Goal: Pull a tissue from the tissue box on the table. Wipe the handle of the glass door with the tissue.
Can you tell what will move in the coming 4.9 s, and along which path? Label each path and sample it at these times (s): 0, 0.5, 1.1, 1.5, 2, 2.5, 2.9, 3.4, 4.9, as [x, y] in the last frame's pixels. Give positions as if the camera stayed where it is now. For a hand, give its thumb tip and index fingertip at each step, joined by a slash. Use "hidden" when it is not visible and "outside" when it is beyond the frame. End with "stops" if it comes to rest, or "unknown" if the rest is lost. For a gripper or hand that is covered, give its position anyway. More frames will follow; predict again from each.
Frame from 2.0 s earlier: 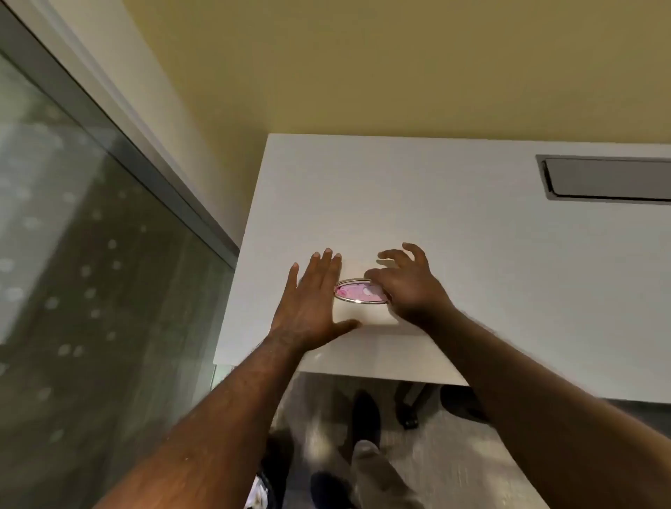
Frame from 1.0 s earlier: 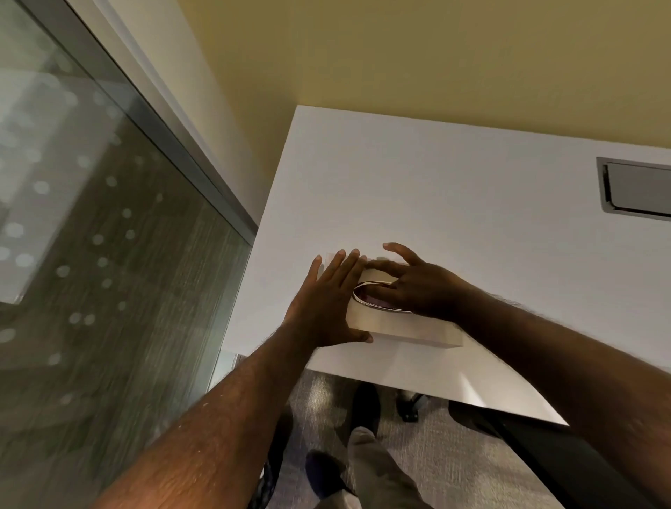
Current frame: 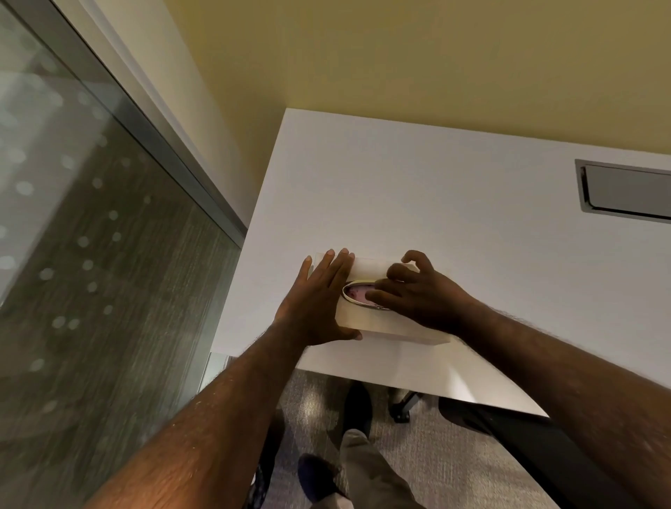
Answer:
white paper tissue: hidden [386, 299] [385, 295] [322, 341] outside outside outside hidden hidden
left hand: [363, 332]/[347, 252] [361, 330]/[350, 252] [374, 327]/[350, 250] [335, 351]/[326, 315] [200, 491]/[222, 456] outside unknown
right hand: [395, 293]/[371, 285] [408, 278]/[386, 274] [376, 288]/[374, 248] [328, 358]/[295, 314] outside outside unknown

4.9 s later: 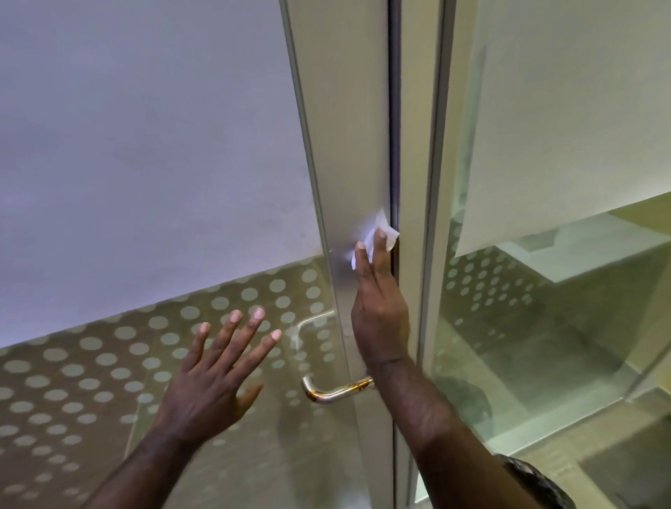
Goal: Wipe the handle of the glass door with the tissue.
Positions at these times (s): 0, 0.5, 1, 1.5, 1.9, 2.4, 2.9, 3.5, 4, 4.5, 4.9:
white paper tissue: [377, 237] [366, 241] [367, 238] [370, 243] [382, 241] [351, 266] [360, 250] [387, 366] [385, 358] [382, 369] [370, 362]
left hand: [258, 379]/[272, 326] [262, 377]/[272, 325] [263, 372]/[268, 321] [265, 376]/[266, 318] [265, 381]/[266, 318] [270, 380]/[265, 318] [266, 385]/[267, 316] [269, 380]/[265, 317] stops
right hand: [375, 277]/[363, 242] [364, 275]/[364, 247] [378, 269]/[370, 242] [373, 272]/[378, 243] [385, 273]/[386, 245] [364, 291]/[359, 262] [364, 281]/[369, 242] [402, 379]/[390, 360] [403, 373]/[382, 348] [392, 377]/[377, 338] [415, 373]/[371, 356]

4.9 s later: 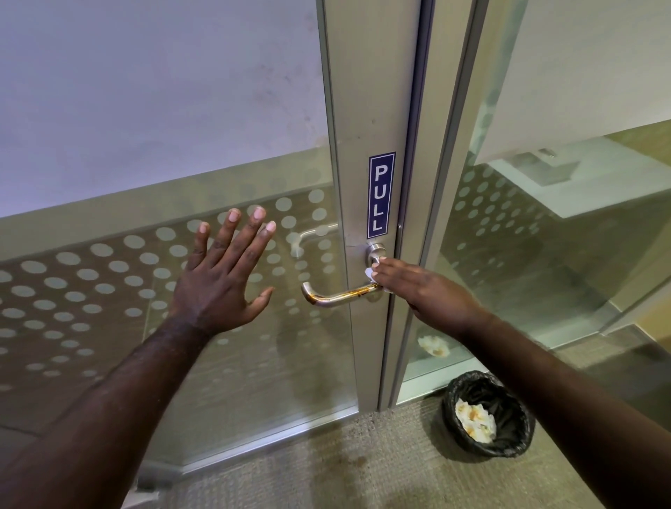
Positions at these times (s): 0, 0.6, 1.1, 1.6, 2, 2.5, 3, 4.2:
white paper tissue: [371, 273] [369, 277] [367, 274] [375, 285] [367, 297] [374, 290] [381, 284] [304, 309]
right hand: [414, 285]/[372, 267] [395, 291]/[371, 272] [377, 303]/[368, 280] [386, 288]/[369, 277] [381, 301]/[368, 280] [362, 312]/[347, 283] [416, 289]/[391, 267] [328, 306]/[309, 287]

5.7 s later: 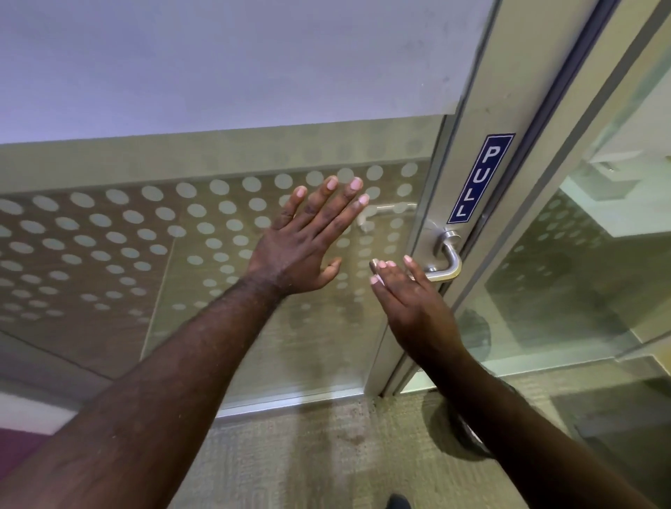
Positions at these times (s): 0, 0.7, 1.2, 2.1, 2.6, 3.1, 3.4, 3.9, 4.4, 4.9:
white paper tissue: hidden hidden [364, 274] [381, 282] [390, 286] [378, 269] [385, 267] [430, 278] [433, 272] [464, 274]
right hand: [390, 287]/[383, 276] [393, 283]/[385, 274] [371, 264]/[372, 273] [379, 284]/[378, 268] [389, 292]/[393, 277] [376, 259]/[384, 269] [387, 259]/[385, 262] [434, 301]/[425, 289] [431, 287]/[432, 267] [473, 274]/[475, 262]

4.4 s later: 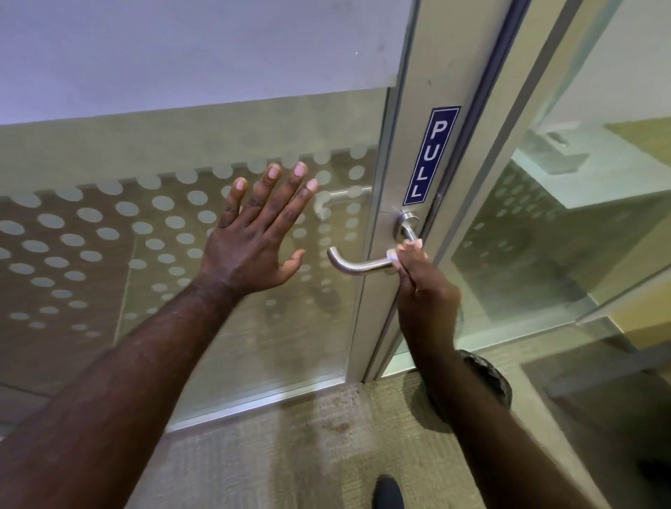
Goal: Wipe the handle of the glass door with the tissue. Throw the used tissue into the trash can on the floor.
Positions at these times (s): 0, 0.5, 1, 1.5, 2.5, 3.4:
white paper tissue: [393, 256] [426, 255] [360, 299] [418, 351] [592, 382] [529, 349]
left hand: [299, 242]/[305, 178] [300, 238]/[303, 176] [304, 238]/[304, 177] [318, 272]/[319, 201] [539, 345]/[558, 297] [513, 303]/[545, 274]
right hand: [392, 272]/[391, 251] [433, 255]/[436, 243] [374, 307]/[366, 292] [424, 354]/[426, 334] [600, 402]/[600, 381] [531, 359]/[532, 351]

